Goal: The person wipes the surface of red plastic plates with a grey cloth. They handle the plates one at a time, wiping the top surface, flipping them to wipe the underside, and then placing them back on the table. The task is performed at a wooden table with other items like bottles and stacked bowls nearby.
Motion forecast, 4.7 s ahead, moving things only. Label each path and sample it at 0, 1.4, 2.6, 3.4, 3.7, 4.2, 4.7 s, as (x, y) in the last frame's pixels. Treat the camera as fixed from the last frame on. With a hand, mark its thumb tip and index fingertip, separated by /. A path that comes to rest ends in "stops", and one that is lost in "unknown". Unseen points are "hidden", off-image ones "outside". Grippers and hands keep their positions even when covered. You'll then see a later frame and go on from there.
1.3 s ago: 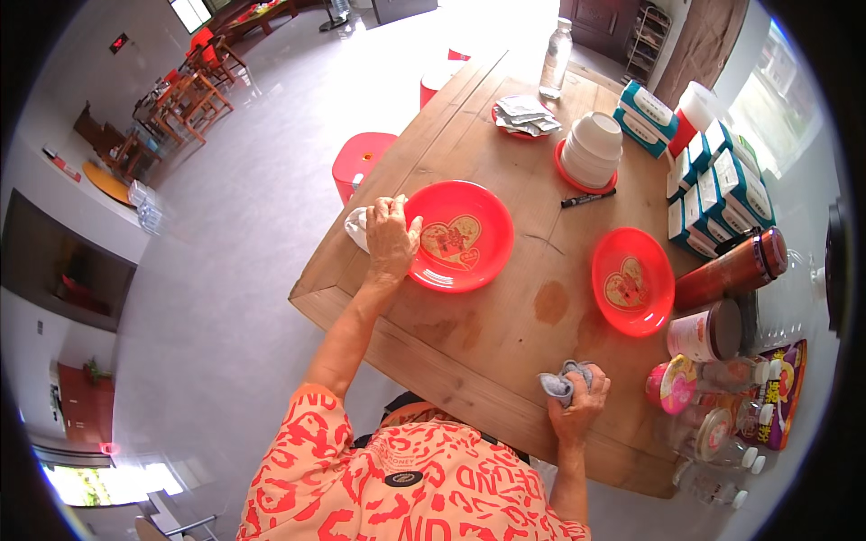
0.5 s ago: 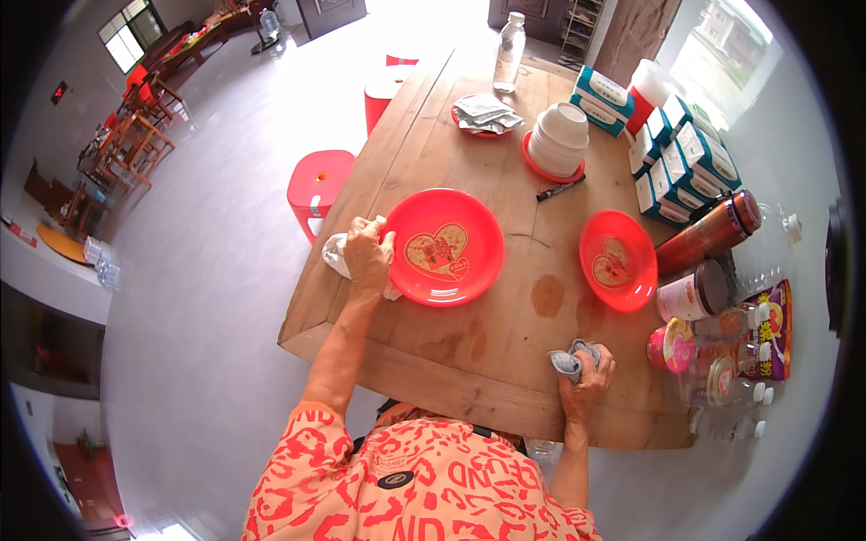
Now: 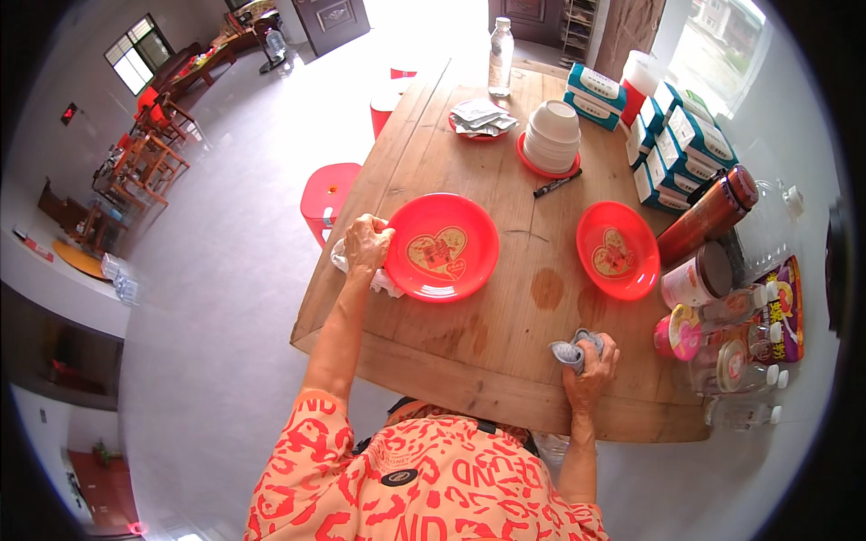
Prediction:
red plastic plate with gold heart design: (440, 248) (449, 262) (528, 341) (534, 343) stops
grey cloth: (576, 350) (586, 353) (570, 371) (544, 378) (568, 346) (555, 373) (552, 305)
left hand: (392, 230)/(383, 228) (384, 256)/(379, 260) (488, 337)/(493, 317) (492, 339)/(490, 315) (495, 339)/(496, 315) stops
right hand: (570, 355)/(581, 345) (503, 261)/(508, 259) (559, 388)/(562, 368) (535, 404)/(543, 368) (569, 361)/(566, 334) (557, 392)/(556, 362) (550, 312)/(545, 293)

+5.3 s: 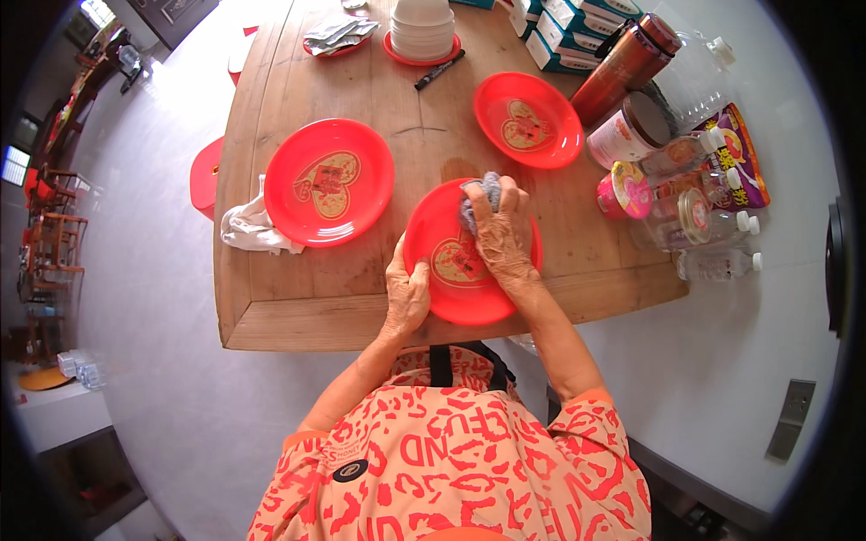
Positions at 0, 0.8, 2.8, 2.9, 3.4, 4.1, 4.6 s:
grey cloth: (482, 202) (462, 198) (433, 245) (449, 229) (451, 280) (447, 282) (432, 245)
left hand: (425, 258)/(419, 227) (426, 258)/(423, 230) (408, 246)/(416, 229) stops
right hand: (481, 210)/(472, 186) (452, 211)/(454, 180) (434, 251)/(428, 225) (450, 234)/(449, 206) (464, 294)/(445, 264) (458, 295)/(438, 272) (434, 261)/(423, 232)

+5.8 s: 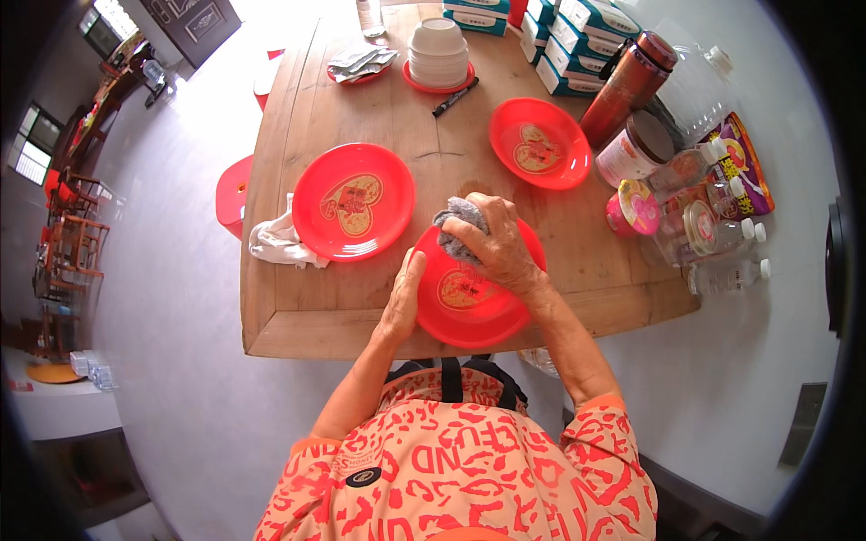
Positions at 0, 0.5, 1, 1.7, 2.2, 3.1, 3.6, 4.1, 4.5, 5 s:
grey cloth: (461, 229) (427, 243) (467, 216) (472, 223) (427, 264) (458, 284) (444, 273) (501, 299) (484, 312) (469, 324)
left hand: (425, 255)/(438, 243) (429, 281)/(437, 254) (424, 269)/(435, 244) (406, 251)/(428, 255) (405, 251)/(428, 254) (415, 250)/(428, 246) (422, 253)/(430, 242) stops
right hand: (453, 248)/(449, 223) (429, 255)/(418, 234) (458, 228)/(465, 199) (473, 228)/(482, 193) (429, 269)/(429, 242) (470, 296)/(453, 269) (455, 290)/(440, 260) (508, 306)/(503, 297) (485, 325)/(488, 308) (478, 342)/(462, 313)

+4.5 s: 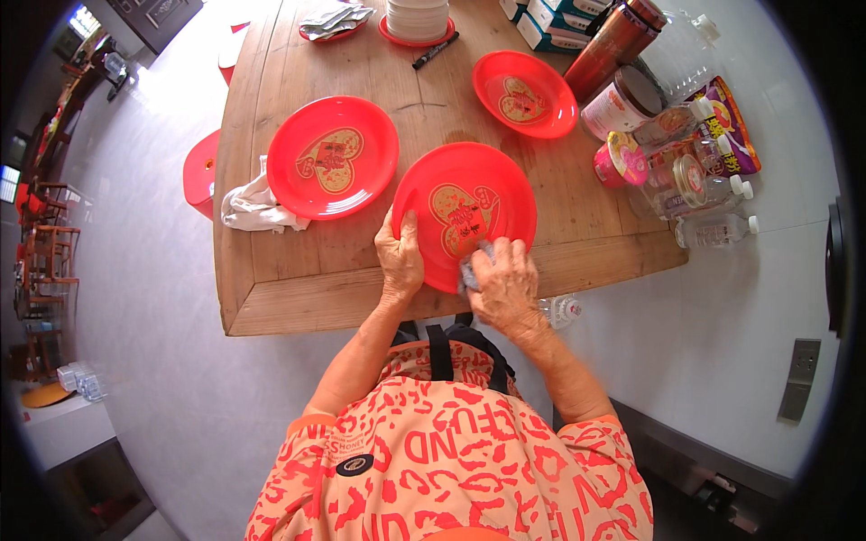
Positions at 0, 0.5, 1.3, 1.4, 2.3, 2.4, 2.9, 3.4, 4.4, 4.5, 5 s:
grey cloth: (476, 266) (461, 280) (438, 270) (465, 273) (479, 270) (478, 271) (464, 271) (514, 213) (489, 257) (487, 257) (467, 205)
left hand: (411, 209)/(413, 197) (407, 210)/(412, 197) (404, 207)/(410, 197) (405, 206)/(411, 196) (409, 198)/(413, 188) (407, 195)/(405, 180) (420, 225)/(420, 210) (425, 222)/(419, 204) (428, 228)/(425, 211) (429, 228)/(427, 212) (429, 219)/(430, 206)
right hand: (477, 280)/(480, 262) (472, 298)/(454, 268) (449, 283)/(435, 258) (474, 283)/(460, 261) (485, 278)/(475, 264) (485, 274)/(476, 263) (469, 281)/(462, 261) (512, 234)/(510, 206) (491, 276)/(487, 240) (489, 275)/(483, 240) (469, 219)/(466, 185)

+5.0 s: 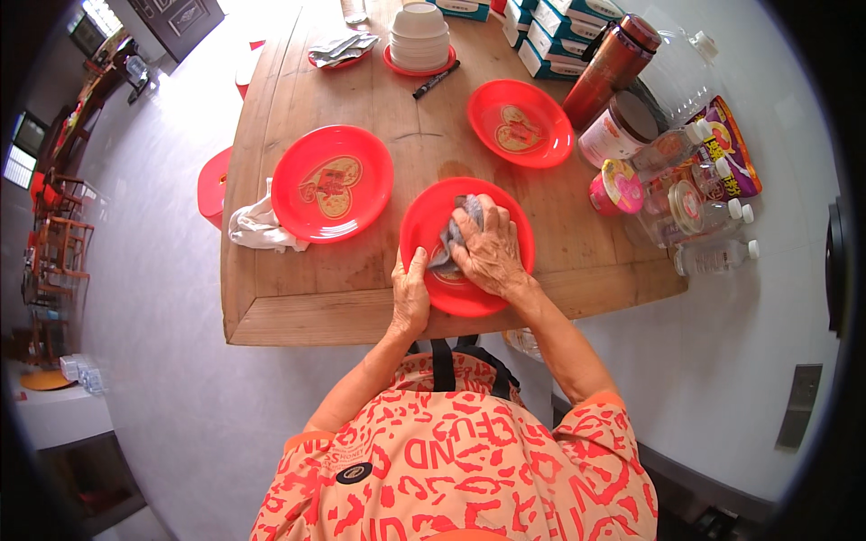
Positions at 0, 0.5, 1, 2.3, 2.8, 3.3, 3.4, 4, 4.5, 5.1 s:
red plastic plate with gold heart design: (467, 248) (471, 251) (473, 251) (477, 257) (478, 254) (475, 256) (476, 257) (476, 251) (468, 286) (467, 270)
grey cloth: (460, 233) (438, 253) (432, 249) (460, 203) (480, 206) (431, 269) (432, 273) (480, 196) (445, 235) (493, 223)
left hand: (422, 246)/(425, 233) (422, 247)/(430, 238) (407, 244)/(432, 236) (422, 244)/(434, 233) (416, 242)/(434, 235) (400, 243)/(436, 244) (400, 242)/(436, 245) (414, 243)/(435, 235) (417, 225)/(443, 232) (407, 238)/(428, 236)
right hand: (462, 247)/(459, 214) (445, 270)/(432, 247) (435, 262)/(423, 238) (464, 213)/(460, 194) (480, 218)/(484, 198) (439, 286)/(423, 264) (439, 289)/(423, 268) (480, 214)/(474, 195) (439, 259)/(434, 246) (492, 234)/(490, 214)

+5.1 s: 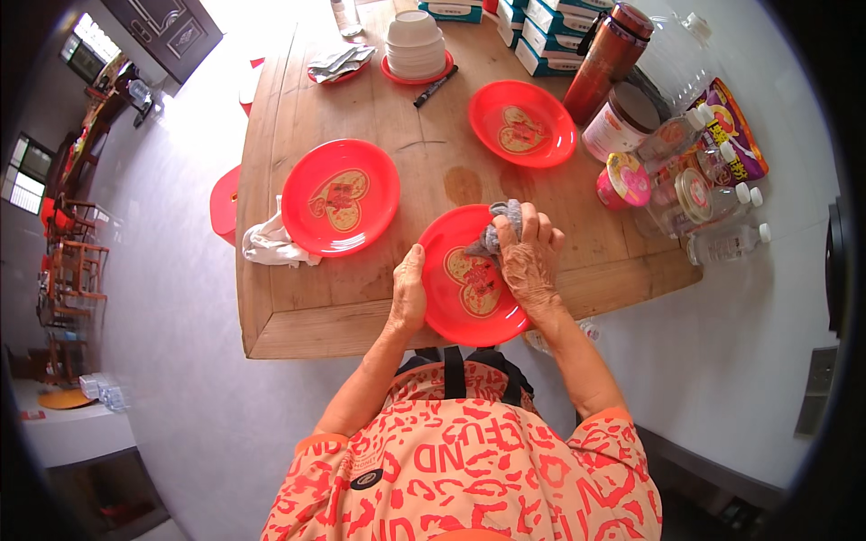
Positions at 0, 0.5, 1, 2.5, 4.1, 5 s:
grey cloth: (502, 226) (435, 250) (477, 266) (483, 261) (421, 237) (510, 224)
right hand: (501, 237)/(498, 218) (433, 265)/(431, 236) (473, 279)/(492, 248) (478, 291)/(468, 257) (431, 250)/(414, 227) (512, 237)/(510, 209)

